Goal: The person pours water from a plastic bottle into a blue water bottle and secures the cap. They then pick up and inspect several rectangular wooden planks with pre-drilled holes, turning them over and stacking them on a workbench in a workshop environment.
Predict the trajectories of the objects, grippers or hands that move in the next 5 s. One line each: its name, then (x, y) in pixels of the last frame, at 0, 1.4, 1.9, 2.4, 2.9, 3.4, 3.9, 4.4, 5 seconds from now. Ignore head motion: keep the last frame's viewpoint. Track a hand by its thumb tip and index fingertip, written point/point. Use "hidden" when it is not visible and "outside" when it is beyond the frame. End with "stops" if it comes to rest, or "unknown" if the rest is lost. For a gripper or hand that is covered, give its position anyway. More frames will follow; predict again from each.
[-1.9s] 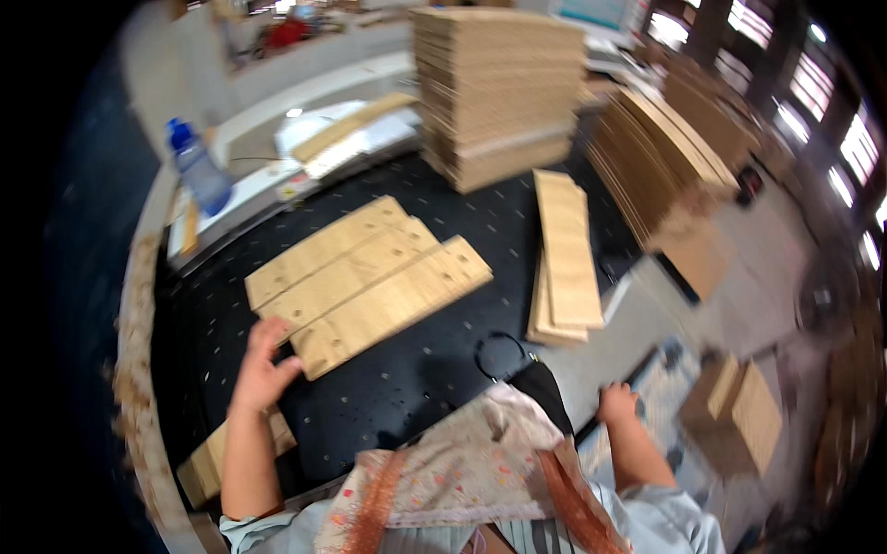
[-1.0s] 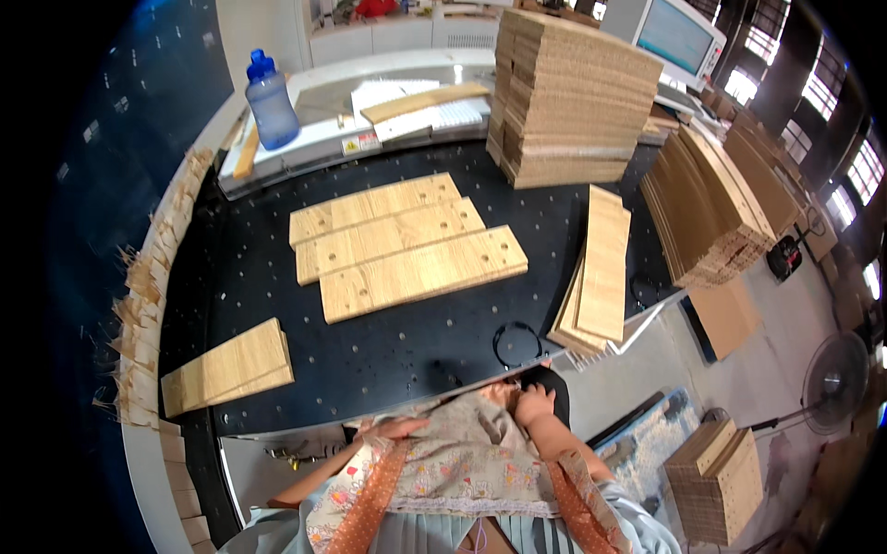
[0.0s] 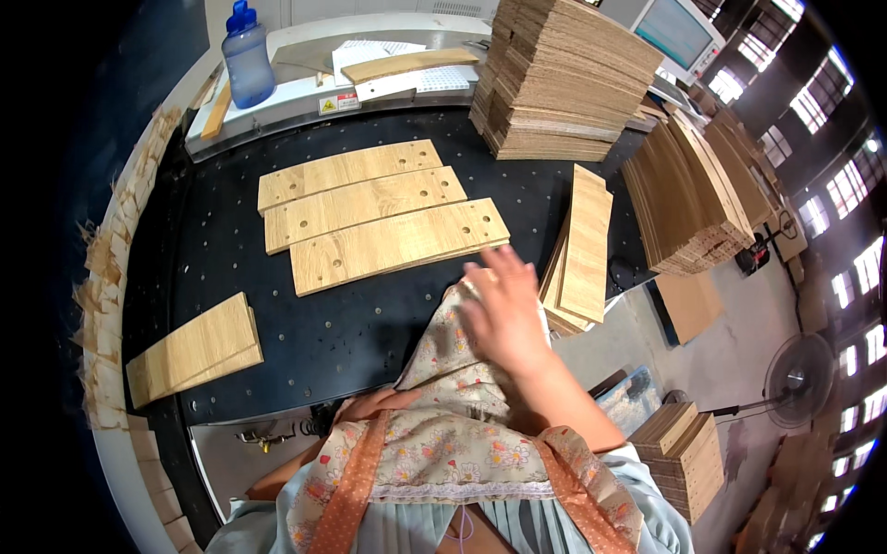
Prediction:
pair of wooden planks: (194, 350) (190, 298) (246, 149) (247, 148) (236, 153) (231, 155) (234, 160) (234, 159) (236, 167)
left hand: (395, 419)/(412, 396) (207, 331)/(196, 268) (265, 182)/(280, 131) (260, 168)/(268, 160) (240, 166)/(226, 169) (240, 161)/(226, 168) (247, 163)/(224, 174) (248, 165)/(223, 174) (245, 176)/(233, 175)
right hand: (472, 306)/(477, 267) (464, 335)/(481, 293) (471, 348)/(484, 304) (484, 344)/(490, 310) (482, 328)/(487, 302) (478, 347)/(489, 304) (472, 345)/(491, 303) (471, 345)/(488, 303) (466, 335)/(482, 298)

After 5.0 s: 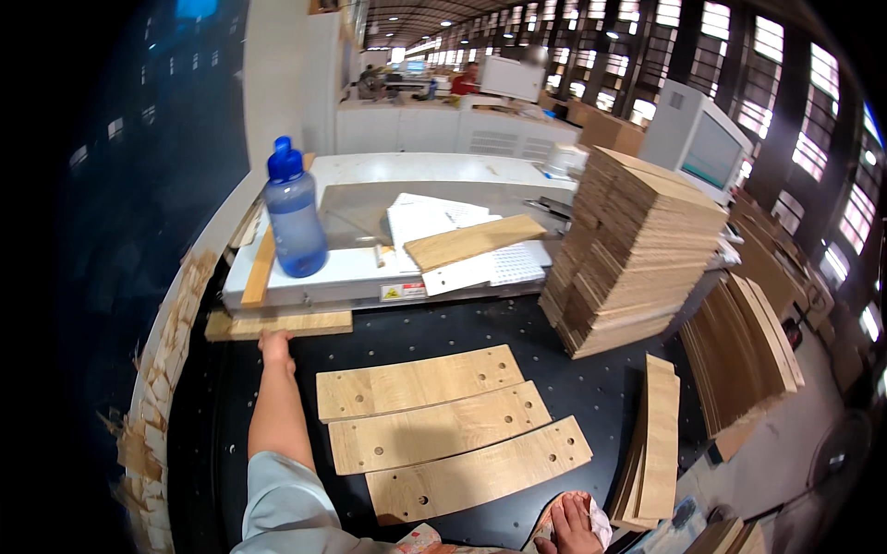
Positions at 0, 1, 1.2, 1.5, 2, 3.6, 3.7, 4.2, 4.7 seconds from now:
pair of wooden planks: (279, 325) (243, 338) stops
pair of wooden planks: (661, 436) (661, 436) (661, 436) (661, 436) (661, 436) (661, 436) (661, 436) (650, 444) (653, 453)
left hand: (288, 334)/(273, 326) (489, 515)/(501, 509) (481, 540)/(493, 535) (458, 532)/(469, 526) (452, 540)/(462, 535) (451, 508)/(457, 486) (492, 510)/(502, 484) (612, 487)/(595, 467) (605, 491)/(603, 483)
right hand: (541, 538)/(558, 507) outside/(537, 540) outside/(558, 530) (528, 548)/(537, 524) (577, 543)/(579, 530) outside outside (625, 535)/(634, 516) (625, 517)/(639, 498)

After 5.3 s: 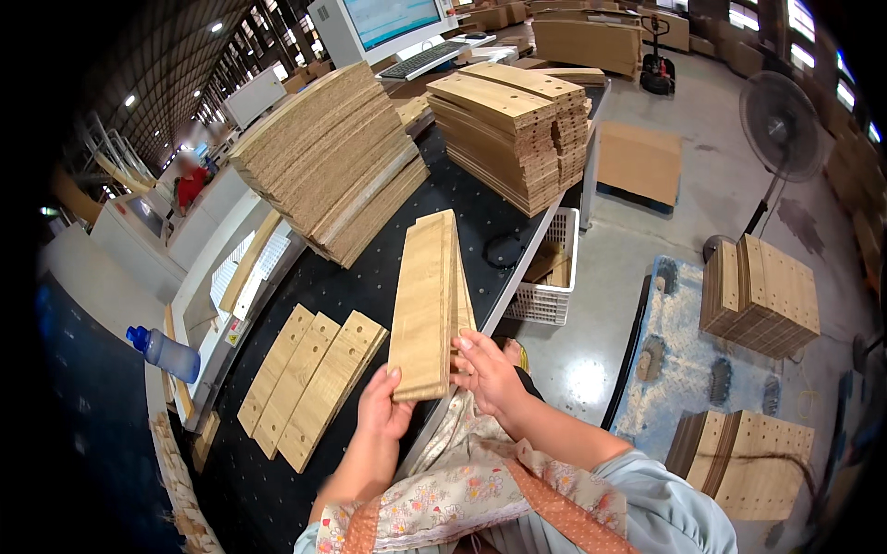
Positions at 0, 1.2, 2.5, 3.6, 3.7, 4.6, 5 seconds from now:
pair of wooden planks: (423, 305) (274, 392) (294, 386) (242, 491) (257, 495) (275, 525) (280, 527)
left hand: (396, 368)/(406, 359) (308, 440)/(327, 385) (270, 414)/(297, 380) (273, 522)/(246, 504) (291, 538)/(252, 515) (298, 513)/(257, 474) (440, 353)/(413, 325)
right hand: (461, 343)/(459, 333) (369, 446)/(345, 397) (361, 385)/(340, 383) (406, 393)/(393, 367) (428, 377)/(418, 355) (477, 327)/(478, 308) (484, 346)/(496, 331)

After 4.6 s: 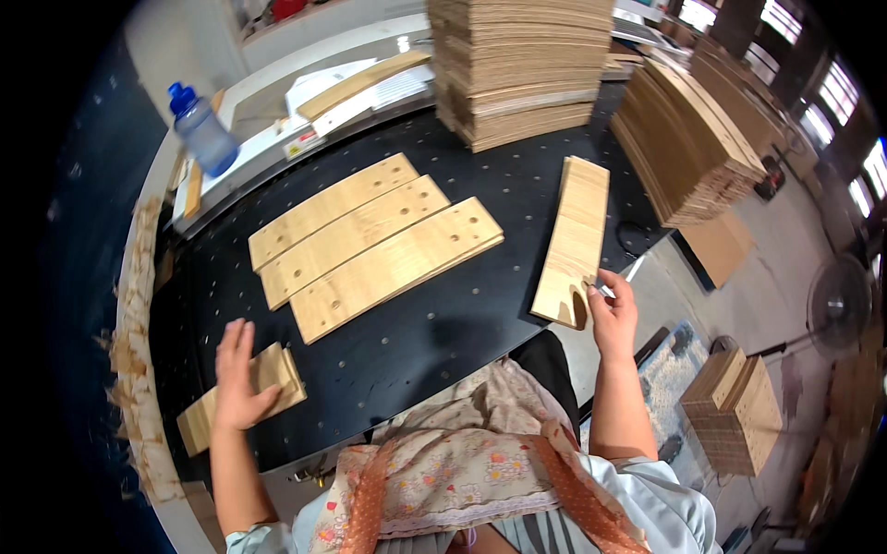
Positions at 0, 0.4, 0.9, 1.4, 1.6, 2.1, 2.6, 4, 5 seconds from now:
pair of wooden planks: (574, 242) (574, 241) (580, 239) (549, 241) (541, 243) (538, 247) (555, 247) (548, 257) (555, 247)
single wooden plank: hidden hidden (578, 244) (549, 247) (557, 246) (567, 270) (586, 271) stops
left hand: (275, 391)/(250, 326) (543, 294)/(524, 250) (566, 298)/(532, 269) (520, 289)/(519, 279) (522, 290)/(520, 275) (514, 288)/(512, 271) (513, 286)/(514, 272) (499, 290)/(499, 277) (515, 297)/(512, 274)
right hand: (592, 292)/(600, 275) (582, 312)/(585, 301) (540, 337)/(559, 322) (515, 333)/(543, 299) (528, 335)/(546, 298) (561, 357)/(557, 327) (514, 373)/(518, 336) (518, 378)/(530, 345) (517, 337)/(542, 292)

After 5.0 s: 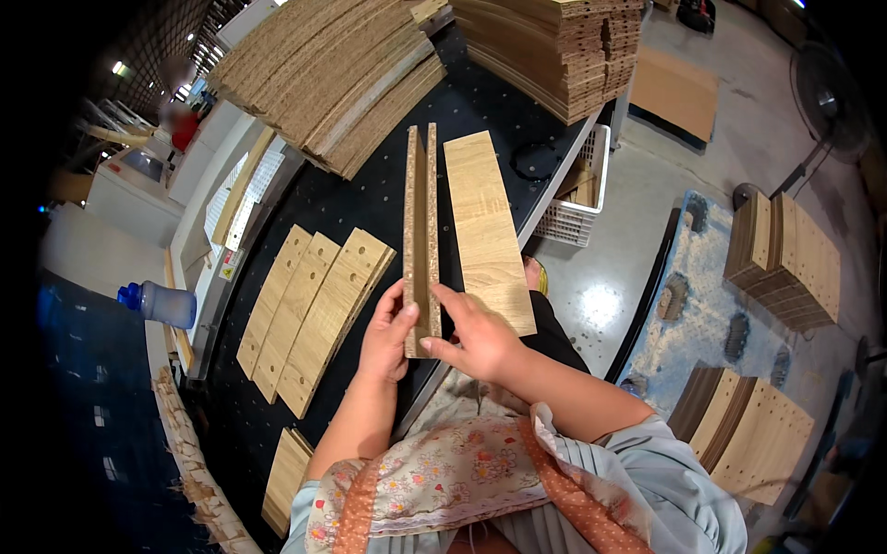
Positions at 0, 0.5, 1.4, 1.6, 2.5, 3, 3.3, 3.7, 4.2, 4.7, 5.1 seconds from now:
pair of wooden planks: (421, 238) (416, 251) (410, 246) (396, 245) (291, 331) (184, 421) (224, 464) (249, 459) (282, 475) (260, 487) (260, 473)
left hand: (417, 305)/(414, 280) (379, 310)/(390, 288) (414, 297)/(422, 279) (425, 288)/(418, 268) (326, 398)/(356, 331) (309, 445)/(306, 345) (336, 483)/(266, 423) (297, 503)/(251, 478) (307, 524)/(272, 489) (314, 501)/(276, 451) (301, 479)/(263, 438)
right hand: (430, 345)/(440, 286) (480, 335)/(483, 286) (427, 339)/(437, 280) (416, 351)/(422, 300) (381, 316)/(365, 291) (312, 370)/(291, 339) (301, 342)/(292, 340) (357, 327)/(349, 326) (352, 329)/(350, 327) (354, 350)/(352, 346) (376, 345)/(371, 340)

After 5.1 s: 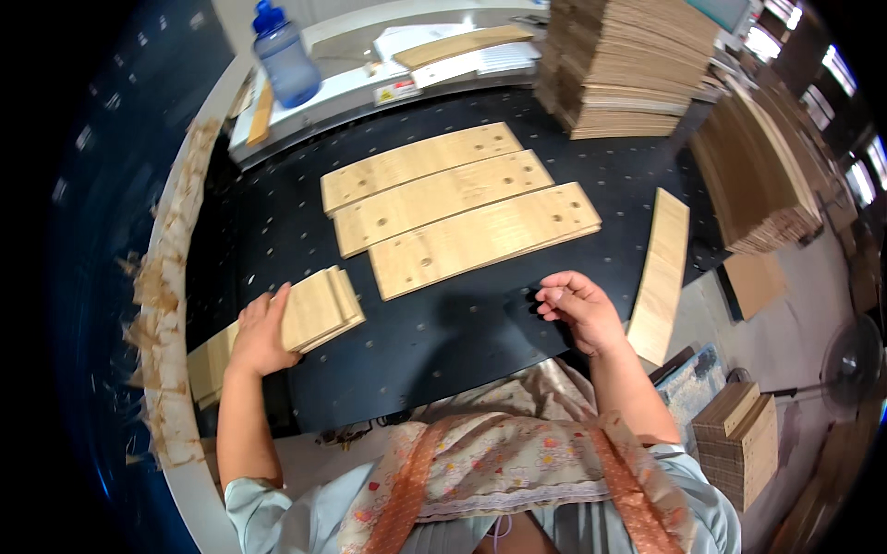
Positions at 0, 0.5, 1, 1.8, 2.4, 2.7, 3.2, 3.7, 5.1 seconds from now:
pair of wooden planks: (274, 330) (293, 333) stops
single wooden plank: (661, 276) (656, 274) (659, 242) stops
small stack of wooden planks: hidden outside outside outside (655, 4) (665, 8) (660, 129) (652, 152) (698, 160)
left hand: (293, 358)/(285, 285) (406, 311)/(413, 240) (584, 215)/(595, 155) (608, 3)/outside (602, 9)/outside (617, 25)/outside (584, 202)/(565, 130) (609, 204)/(591, 151) (492, 278)/(556, 300)
right hand: (553, 291)/(545, 283) (647, 332)/(647, 332) (641, 318)/(639, 307) (650, 318)/(644, 313) (649, 323)/(649, 314) (665, 240)/(661, 226) (632, 147)/(613, 137) (635, 167)/(622, 165) (604, 275)/(597, 246)

